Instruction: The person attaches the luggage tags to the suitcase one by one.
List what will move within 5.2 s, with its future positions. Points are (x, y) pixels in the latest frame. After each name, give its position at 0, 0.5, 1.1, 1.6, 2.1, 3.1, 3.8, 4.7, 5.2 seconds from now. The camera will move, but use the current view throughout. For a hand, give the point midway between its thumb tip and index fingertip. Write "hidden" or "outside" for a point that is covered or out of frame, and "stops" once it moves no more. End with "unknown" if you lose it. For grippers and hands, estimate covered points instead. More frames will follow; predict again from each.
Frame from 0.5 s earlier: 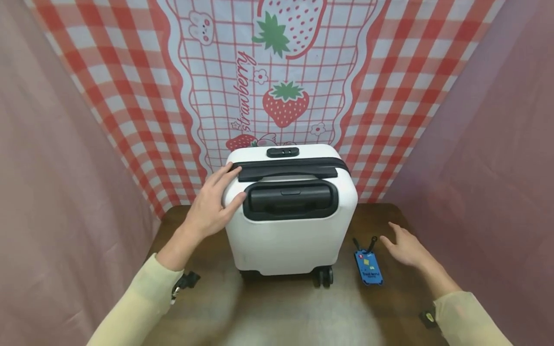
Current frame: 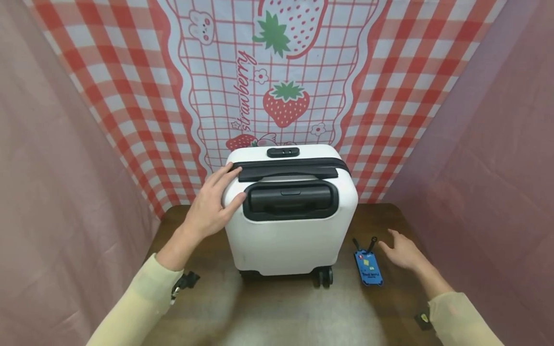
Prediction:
blue luggage tag: (368, 267) (368, 267) (367, 268) (366, 267) (365, 265) (389, 227) (368, 215) (321, 205) (312, 199)
right hand: (389, 235) (383, 242) (372, 254) (368, 258) (368, 258) (387, 217) (364, 206) (318, 200) (315, 193)

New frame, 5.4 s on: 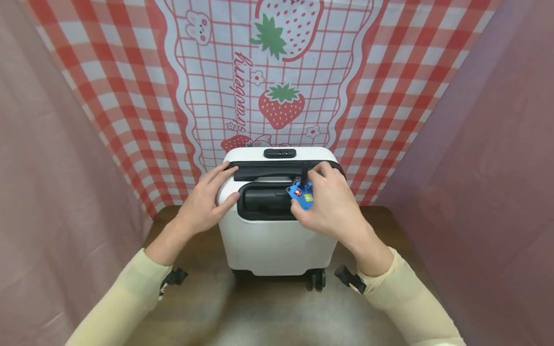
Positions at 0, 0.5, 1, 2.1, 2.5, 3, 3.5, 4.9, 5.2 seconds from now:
blue luggage tag: (304, 199) (301, 193) (296, 199) (297, 200) (299, 202) (294, 209) (278, 210) (286, 207) (286, 207)
left hand: (244, 181) (244, 181) (245, 172) (290, 168) (289, 171) (287, 162) (287, 150) (289, 167) (289, 169)
right hand: (307, 192) (304, 187) (297, 191) (298, 193) (299, 194) (295, 188) (291, 188) (296, 163) (296, 163)

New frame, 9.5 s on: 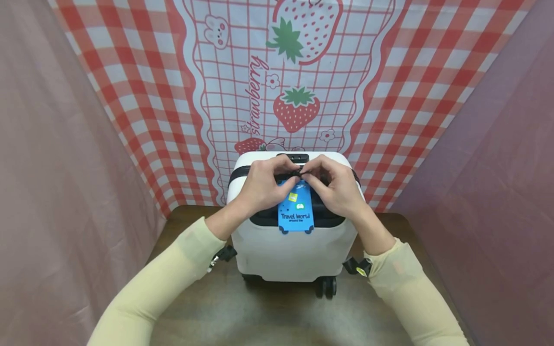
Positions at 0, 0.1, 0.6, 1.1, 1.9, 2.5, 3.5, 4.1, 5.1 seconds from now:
right hand: (308, 174) (308, 174) (310, 173) (309, 171) (307, 174) (309, 172) (308, 163) (305, 171) (304, 172)

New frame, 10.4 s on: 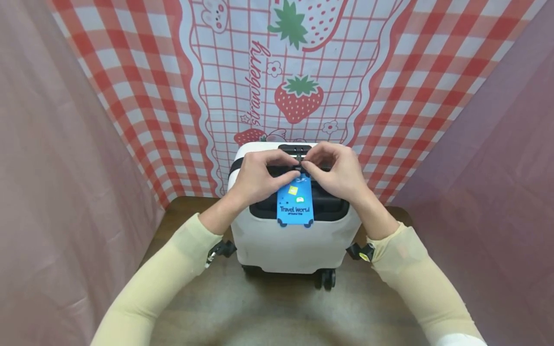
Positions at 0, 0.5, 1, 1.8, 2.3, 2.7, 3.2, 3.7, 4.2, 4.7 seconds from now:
left hand: (302, 168) (299, 169) (299, 170) (299, 170) (300, 159) (299, 159) (298, 157) (299, 157) (300, 153) (297, 160)
right hand: (309, 162) (305, 170) (305, 173) (303, 172) (302, 172) (301, 174) (299, 173) (298, 175) (301, 172) (305, 161)

